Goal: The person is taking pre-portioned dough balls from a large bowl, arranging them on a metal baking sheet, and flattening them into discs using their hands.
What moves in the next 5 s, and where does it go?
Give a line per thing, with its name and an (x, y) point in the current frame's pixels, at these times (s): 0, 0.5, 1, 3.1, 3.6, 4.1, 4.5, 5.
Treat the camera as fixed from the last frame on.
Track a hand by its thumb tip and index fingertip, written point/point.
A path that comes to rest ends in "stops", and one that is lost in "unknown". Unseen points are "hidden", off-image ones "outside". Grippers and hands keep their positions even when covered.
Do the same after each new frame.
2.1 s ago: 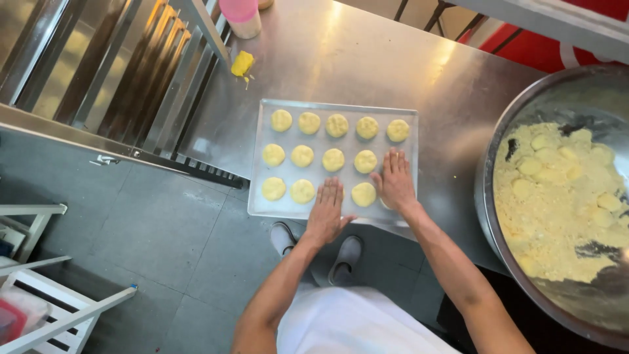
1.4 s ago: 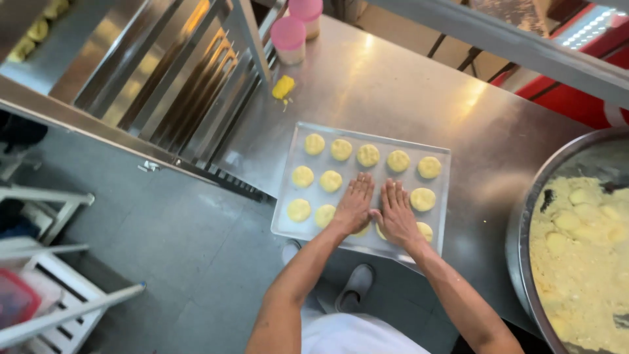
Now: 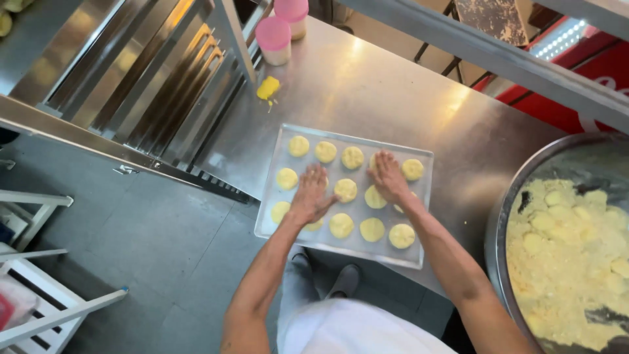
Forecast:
left hand: (341, 198)/(324, 170) (320, 191)/(299, 163) (316, 169)/(297, 140) (307, 196)/(306, 170) (108, 311)/(118, 300) (60, 272)/(67, 274) outside outside
right hand: (367, 171)/(377, 154) (381, 181)/(403, 159) (353, 175)/(362, 153) unknown

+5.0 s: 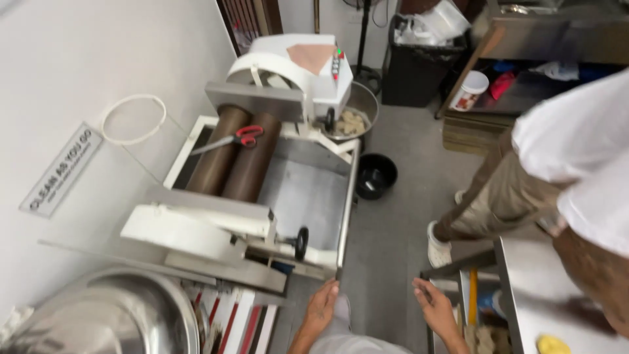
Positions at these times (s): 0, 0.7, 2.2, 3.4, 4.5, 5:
left hand: (335, 289)/(339, 284) (338, 196)/(336, 196) (429, 284)/(425, 283) outside outside outside
right hand: (418, 289)/(415, 281) (413, 194)/(409, 197) outside outside outside outside

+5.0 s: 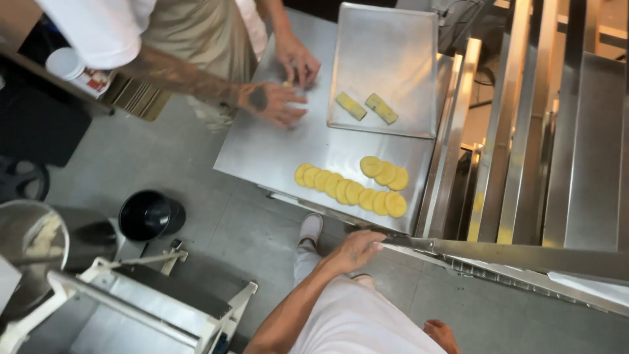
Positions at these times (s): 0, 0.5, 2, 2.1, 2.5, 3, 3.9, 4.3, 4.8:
left hand: (379, 245)/(383, 237) (404, 265)/(403, 267) (365, 249)/(369, 256) (357, 252)/(361, 255) (311, 231)/(321, 228) (324, 163)/(346, 185) (387, 173)/(393, 180) (407, 170)/(409, 163) (417, 83)/(422, 79)
right hand: (425, 322)/(425, 324) (430, 279)/(436, 271) unknown

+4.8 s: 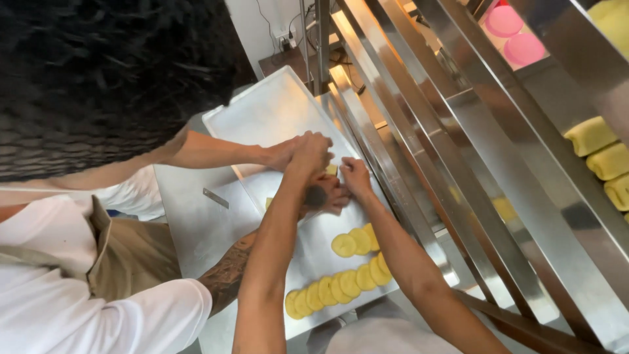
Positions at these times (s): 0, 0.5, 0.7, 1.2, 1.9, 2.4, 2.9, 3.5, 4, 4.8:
rolled yellow dough piece with dark specks: (330, 170) (329, 166) (328, 169) (304, 205) (267, 266) (257, 294) (259, 294) (247, 304) stops
left hand: (331, 157)/(331, 148) (316, 163)/(320, 159) (318, 170)/(319, 160) (304, 213)/(299, 204) (265, 273)/(263, 260) (255, 308)/(248, 292) (255, 305)/(252, 292) (242, 335)/(219, 319) outside outside
right hand: (341, 166)/(343, 157) (331, 171)/(333, 161) (331, 173)/(333, 166) (310, 209)/(306, 196) (269, 275)/(265, 259) (268, 301)/(260, 285) (270, 299)/(263, 286) (215, 289)/(203, 269) (211, 279)/(209, 258) (199, 296)/(201, 267)

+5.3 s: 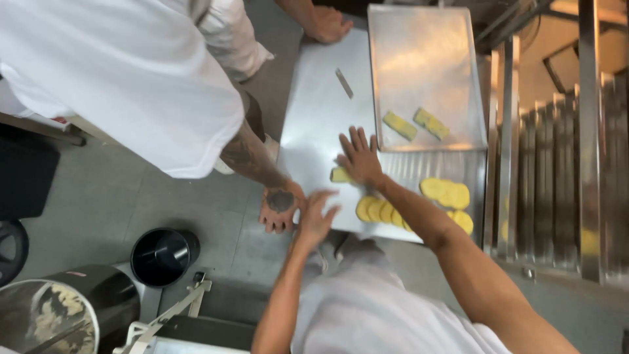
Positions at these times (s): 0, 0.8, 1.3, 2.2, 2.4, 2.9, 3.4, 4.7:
rolled yellow dough piece with dark specks: (343, 175) (358, 178) (468, 132) (491, 120) (485, 118) (483, 121) (483, 121) hidden
left hand: (339, 202)/(336, 188) (345, 182)/(350, 173) (467, 121)/(472, 112) (480, 120)/(487, 109) (476, 130)/(484, 113) (488, 118)/(492, 100) (398, 286)/(396, 274) outside
right hand: (340, 150)/(340, 132) (369, 185)/(368, 176) (478, 140)/(485, 135) (496, 130)/(507, 118) (484, 129)/(493, 116) (492, 154)/(500, 141) (491, 301)/(486, 288) outside

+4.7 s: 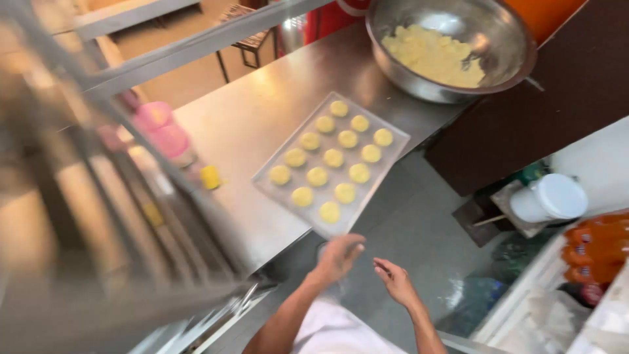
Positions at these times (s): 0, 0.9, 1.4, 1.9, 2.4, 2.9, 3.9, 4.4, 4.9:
left hand: (358, 247)/(360, 239) (353, 190)/(338, 174) (359, 198)/(335, 191) (359, 200)/(333, 195) (374, 179)/(347, 174) (392, 162)/(364, 156) (348, 153)/(328, 142) (338, 158)/(311, 158) (323, 170)/(295, 172)
right hand: (376, 268)/(372, 261) (374, 167)/(359, 156) (377, 164)/(369, 145) (373, 176)/(363, 152) (385, 154)/(376, 132) (365, 138)/(356, 118) (341, 153)/(329, 138) (318, 142)/(307, 121) (330, 126)/(324, 103)

